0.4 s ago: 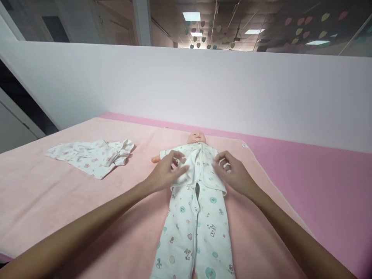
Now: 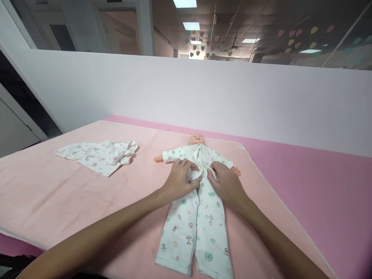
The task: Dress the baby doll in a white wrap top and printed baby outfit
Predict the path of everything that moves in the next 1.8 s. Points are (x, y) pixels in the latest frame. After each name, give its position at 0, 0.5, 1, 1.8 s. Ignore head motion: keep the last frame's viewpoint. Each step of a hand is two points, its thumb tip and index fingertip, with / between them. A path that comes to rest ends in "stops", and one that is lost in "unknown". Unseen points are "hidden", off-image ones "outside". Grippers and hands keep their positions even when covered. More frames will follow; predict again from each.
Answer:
left hand: (201, 178)/(197, 171) (196, 179)/(200, 177) (201, 162)/(201, 160) (201, 162)/(201, 163)
right hand: (209, 169)/(214, 176) (213, 164)/(218, 174) (203, 173)/(209, 180) (205, 162)/(206, 162)

